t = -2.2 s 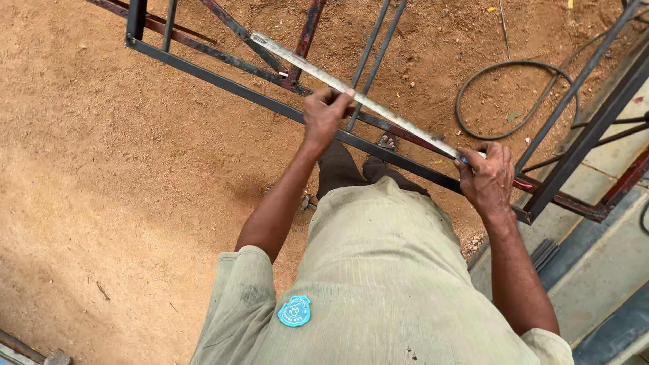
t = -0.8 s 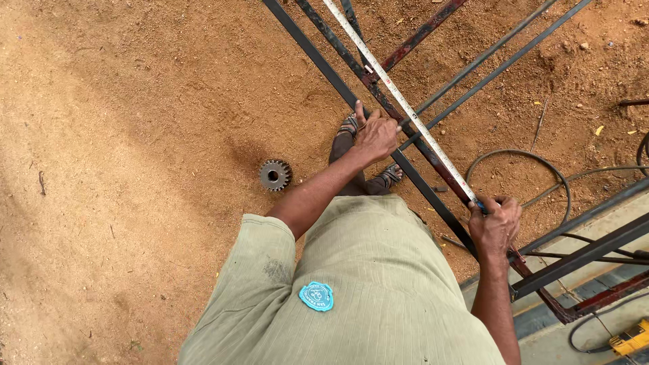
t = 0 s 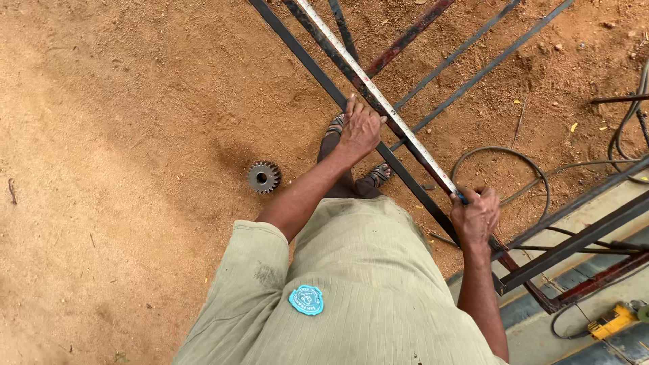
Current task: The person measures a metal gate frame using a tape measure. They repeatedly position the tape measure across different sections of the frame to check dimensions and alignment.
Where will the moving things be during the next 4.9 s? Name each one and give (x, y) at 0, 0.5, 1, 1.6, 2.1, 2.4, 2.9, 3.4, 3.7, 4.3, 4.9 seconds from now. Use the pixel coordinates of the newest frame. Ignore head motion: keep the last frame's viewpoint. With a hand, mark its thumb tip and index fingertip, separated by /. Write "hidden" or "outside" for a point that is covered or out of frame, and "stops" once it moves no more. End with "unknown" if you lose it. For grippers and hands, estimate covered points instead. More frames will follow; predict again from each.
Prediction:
blue tape measure: (462, 199) (460, 197) (454, 198) (459, 199) (469, 209) (458, 200) (451, 205) (419, 138) (426, 144) stops
thin grey metal rod: (456, 54) (459, 64) (431, 87) (426, 90) (519, 197) stops
thin grey metal rod: (483, 73) (483, 73) (483, 73) (483, 73) (483, 73) (483, 73) (483, 73) (483, 73) (483, 73) (483, 73) (522, 225)
left hand: (386, 117)/(373, 123) (388, 126)/(379, 121) (386, 129)/(381, 124) (385, 127)/(377, 119) (447, 203)/(455, 161) (457, 213)/(480, 191) (453, 216)/(469, 203) (410, 145)/(405, 128) (427, 153)/(425, 137) (430, 155)/(426, 143) (432, 156)/(428, 144)
right hand: (453, 197)/(461, 190) (451, 197)/(459, 190) (445, 197)/(454, 191) (448, 197)/(455, 190) (456, 202)/(464, 199) (471, 196)/(464, 196) (481, 223)/(473, 222) (495, 279)/(488, 274) (486, 267)/(480, 264) (485, 269)/(483, 263) (443, 222)/(442, 225)

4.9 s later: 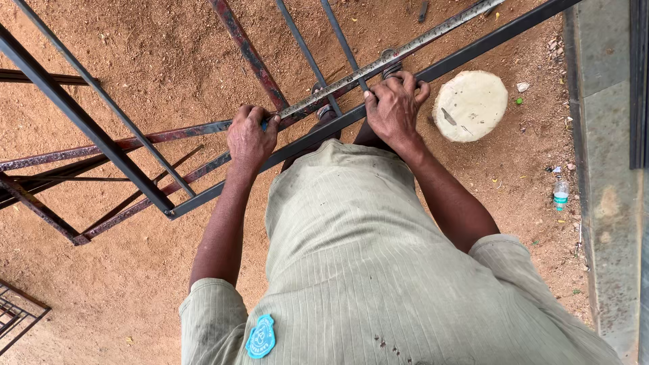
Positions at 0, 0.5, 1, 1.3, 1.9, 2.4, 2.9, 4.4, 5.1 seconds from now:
thin grey metal rod: (346, 48) (339, 42) (342, 46) (345, 47) (344, 48) (338, 47) (324, 43) (335, 49) (329, 18)
right hand: (368, 96)/(375, 93) (366, 97)/(374, 93) (357, 102)/(371, 102) (359, 100)/(369, 98) (352, 102)/(369, 104) (352, 107)/(367, 108) (351, 105)/(365, 106) stops

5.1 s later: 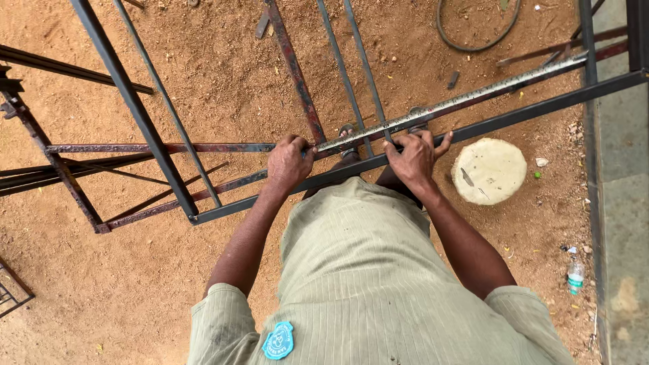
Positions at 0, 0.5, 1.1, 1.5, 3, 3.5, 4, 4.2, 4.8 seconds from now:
thin grey metal rod: (367, 70) (365, 66) (371, 91) (372, 92) (372, 91) (376, 88) stops

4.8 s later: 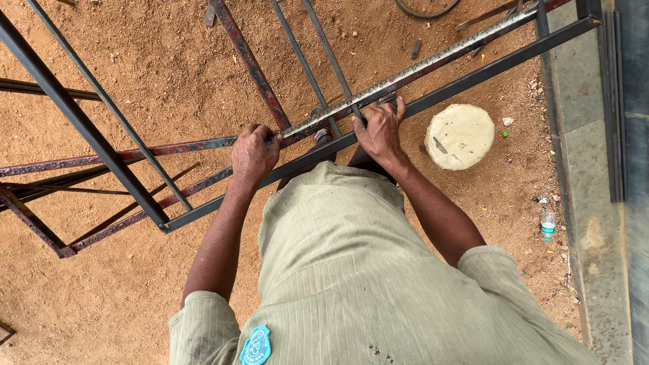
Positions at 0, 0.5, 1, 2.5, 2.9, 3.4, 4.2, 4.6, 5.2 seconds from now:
blue tape measure: (270, 140) (270, 140) (270, 140) (269, 140) (269, 140) (270, 139) (282, 157) (327, 132) (359, 91)
thin grey metal rod: (305, 67) (305, 67) (305, 67) (305, 67) (305, 67) (305, 67) (305, 67) (305, 67) (262, 37)
thin grey metal rod: (333, 58) (332, 58) (333, 59) (333, 59) (332, 59) (333, 59) (161, 167) stops
left hand: (280, 138)/(271, 137) (280, 138)/(271, 138) (280, 138)/(272, 138) (280, 137)/(271, 138) (281, 137)/(271, 139) (280, 137)/(271, 138) (271, 134)/(276, 131) (255, 151)/(266, 154) (277, 151)/(267, 158)
right hand: (351, 116)/(363, 121) (349, 118)/(363, 120) (353, 117)/(364, 120) (352, 118)/(367, 125) (353, 118)/(367, 126) (351, 120)/(366, 118) (277, 191)/(262, 139) (331, 139)/(313, 123) (360, 101)/(350, 91)

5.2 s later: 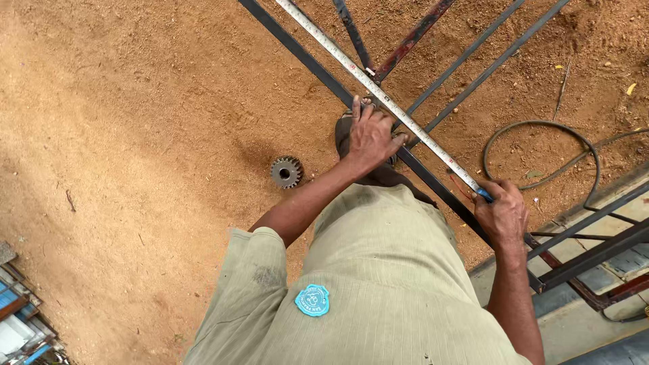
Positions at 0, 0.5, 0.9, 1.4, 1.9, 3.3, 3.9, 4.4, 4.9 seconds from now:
blue tape measure: (486, 194) (494, 201) (497, 197) (502, 197) (499, 194) stops
thin grey metal rod: (464, 57) (454, 59) (453, 57) (455, 55) (452, 57) (440, 64) (436, 69) (426, 73) (424, 72)
left hand: (407, 137)/(388, 124) (395, 124)/(381, 127) (395, 123)/(383, 123) (396, 122)/(384, 124) (398, 119)/(383, 123) (395, 118)/(385, 121) stops
right hand: (476, 197)/(482, 184) (483, 202)/(491, 191) (485, 199)/(493, 187) stops

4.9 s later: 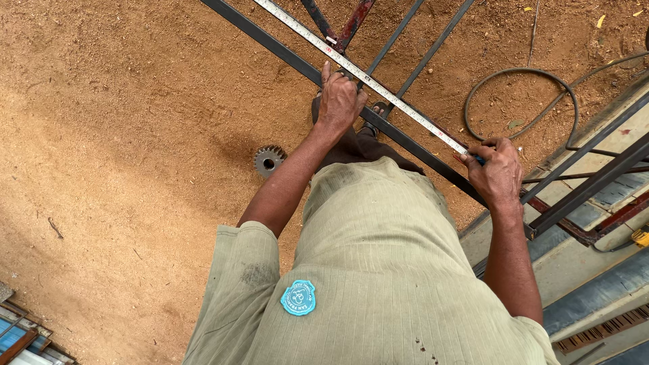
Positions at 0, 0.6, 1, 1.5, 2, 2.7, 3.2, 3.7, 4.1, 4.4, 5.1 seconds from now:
blue tape measure: (478, 158) (477, 158) (477, 158) (484, 160) (493, 167) (487, 166) (487, 164) (499, 162) (452, 148) (478, 160) (468, 149)
thin grey metal rod: (392, 41) (392, 41) (392, 41) (389, 42) (386, 43) (385, 45) (387, 45) (396, 35) (402, 15) (402, 15) (394, 37)
left hand: (361, 92)/(352, 98) (361, 93)/(353, 98) (358, 93)/(353, 98) (360, 92)/(349, 96) (361, 92)/(350, 92) (360, 91)/(350, 89) (361, 91)/(349, 90) (379, 90)/(357, 80) (334, 51)/(338, 66) (270, 14)/(268, 26) (367, 99)/(350, 91)
right hand: (461, 160)/(471, 152) (461, 160)/(471, 152) (459, 160)/(471, 153) (466, 160)/(476, 151) (476, 168)/(484, 160) (472, 166)/(481, 157) (472, 164)/(480, 156) (481, 156)/(490, 151) (442, 151)/(448, 140) (468, 160)/(476, 152) (457, 149)/(465, 144)

